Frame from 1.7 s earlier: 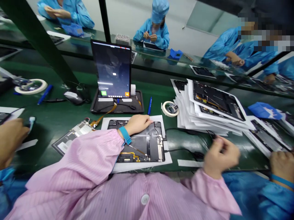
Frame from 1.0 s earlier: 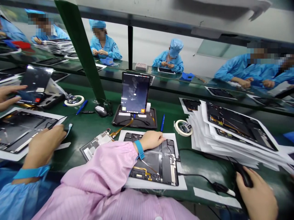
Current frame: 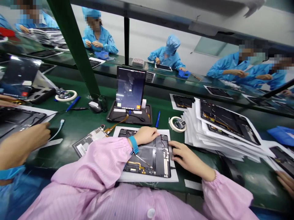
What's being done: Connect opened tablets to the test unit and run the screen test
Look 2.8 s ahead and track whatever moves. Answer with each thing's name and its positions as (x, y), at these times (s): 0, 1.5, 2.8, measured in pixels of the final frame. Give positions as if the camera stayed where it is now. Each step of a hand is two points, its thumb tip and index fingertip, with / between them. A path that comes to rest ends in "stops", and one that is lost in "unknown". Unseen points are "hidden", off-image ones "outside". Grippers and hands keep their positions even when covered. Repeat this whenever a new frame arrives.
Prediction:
opened tablet on white paper: (146, 154) (138, 147) (131, 147)
blue pen: (158, 119) (186, 148) (157, 123)
left hand: (159, 135)/(155, 136) (137, 143)/(131, 142) (128, 144)/(129, 145)
right hand: (174, 157)/(173, 159) (169, 144)/(171, 146) (180, 124)/(182, 123)

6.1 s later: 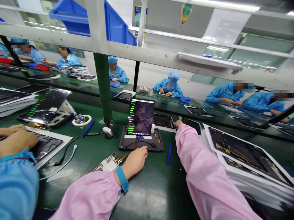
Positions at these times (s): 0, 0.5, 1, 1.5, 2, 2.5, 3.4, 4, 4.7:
opened tablet on white paper: (163, 121) (164, 114) (208, 148) (158, 194) (158, 196) (159, 196) (160, 195) (162, 202) (159, 198)
black test cable with plug: hidden hidden (191, 208) hidden hidden hidden hidden hidden (205, 197)
orange flex cable: hidden hidden hidden (119, 163) hidden hidden (145, 177) (136, 175) (127, 172)
left hand: (146, 156)/(147, 158) (145, 155)/(147, 157) (140, 143)/(140, 142) (149, 174)/(148, 175) (143, 177)/(146, 179) (145, 179)/(147, 182) (153, 169)/(151, 163) (160, 153)/(160, 150) (170, 168)/(164, 168)
right hand: (173, 117)/(176, 116) (174, 107)/(177, 105) (249, 167)/(247, 158) (181, 196)/(179, 188) (151, 181)/(151, 179) (150, 180)/(151, 181) (152, 172)/(153, 168) (161, 176)/(159, 175) (207, 199)/(204, 196)

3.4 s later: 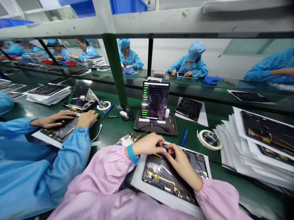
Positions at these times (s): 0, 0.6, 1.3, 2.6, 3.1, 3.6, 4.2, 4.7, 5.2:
opened tablet on white paper: (174, 173) (176, 179) (174, 175) (174, 181) (174, 181) (175, 180) (177, 182) (173, 180) (172, 180)
black test cable with plug: hidden hidden (225, 183) (222, 192) (223, 191) (222, 187) (221, 192) (234, 194) (225, 191)
orange flex cable: (158, 155) (149, 152) (138, 149) (139, 150) (139, 150) (139, 150) hidden hidden hidden
left hand: (166, 150)/(165, 145) (175, 137)/(175, 134) (185, 152)/(179, 151) (186, 154)/(180, 156) (186, 154)/(179, 156) (186, 153)/(180, 156) (187, 155)/(179, 156) stops
right hand: (166, 152)/(166, 150) (174, 157)/(173, 156) (228, 187)/(224, 183) (220, 193)/(214, 191) (225, 194)/(219, 191) (223, 191)/(214, 187) (216, 194)/(210, 189) (234, 200)/(225, 192) (224, 196)/(218, 191)

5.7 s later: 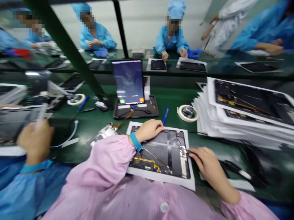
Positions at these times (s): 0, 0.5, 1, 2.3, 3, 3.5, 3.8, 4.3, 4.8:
opened tablet on white paper: (160, 153) (157, 150) (157, 150) (156, 153) (156, 154) (154, 154) (155, 154) (154, 153) (154, 150)
black test cable with plug: (189, 152) (186, 149) (186, 148) (186, 151) (190, 139) (187, 154) (188, 156) (185, 154) (182, 149)
orange flex cable: hidden (134, 136) (134, 136) (123, 135) (121, 136) (119, 137) (119, 136) hidden hidden
left hand: (164, 127)/(162, 128) (121, 100)/(118, 99) (129, 103)/(127, 93) (168, 132)/(163, 133) (167, 132)/(162, 134) (167, 132)/(162, 134) (167, 132)/(162, 134) (166, 131)/(162, 134) (163, 128)/(159, 130)
right hand: (189, 155)/(187, 152) (187, 153)/(186, 149) (187, 153)/(187, 149) (189, 156)/(183, 150) (191, 143)/(187, 137) (186, 157)/(184, 156) (186, 158)/(184, 156) (183, 156)/(182, 149) (179, 149)/(180, 139)

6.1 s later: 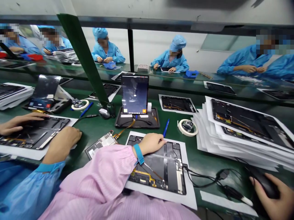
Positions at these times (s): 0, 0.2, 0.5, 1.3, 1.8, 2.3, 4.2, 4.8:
black computer mouse: hidden hidden (262, 181) (252, 179) (252, 179) (252, 179) hidden (264, 180)
black mouse cable with plug: (186, 167) (186, 167) (186, 167) (186, 169) (201, 163) (185, 163) (187, 168) (187, 168)

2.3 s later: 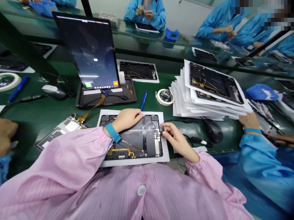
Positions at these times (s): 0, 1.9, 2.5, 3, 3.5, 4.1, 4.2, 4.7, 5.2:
opened tablet on white paper: (134, 138) (135, 138) (137, 139) (134, 142) (134, 138) (135, 139) (134, 140) (133, 139) (126, 140)
blue pen: (144, 100) (144, 100) (144, 100) (144, 100) (144, 100) (144, 100) (144, 100) (144, 100) (150, 99)
black computer mouse: (213, 130) hidden (220, 128) (223, 131) (213, 127) (217, 132) stops
black mouse cable with plug: (163, 129) (164, 134) (164, 134) (164, 134) (164, 134) (163, 135) stops
left hand: (145, 114)/(139, 118) (146, 114)/(141, 117) (146, 114)/(141, 118) (145, 116)/(140, 120) (145, 114)/(141, 116) (146, 115)/(141, 119) (146, 115)/(141, 118) (145, 115)/(142, 117) (87, 84)/(82, 81)

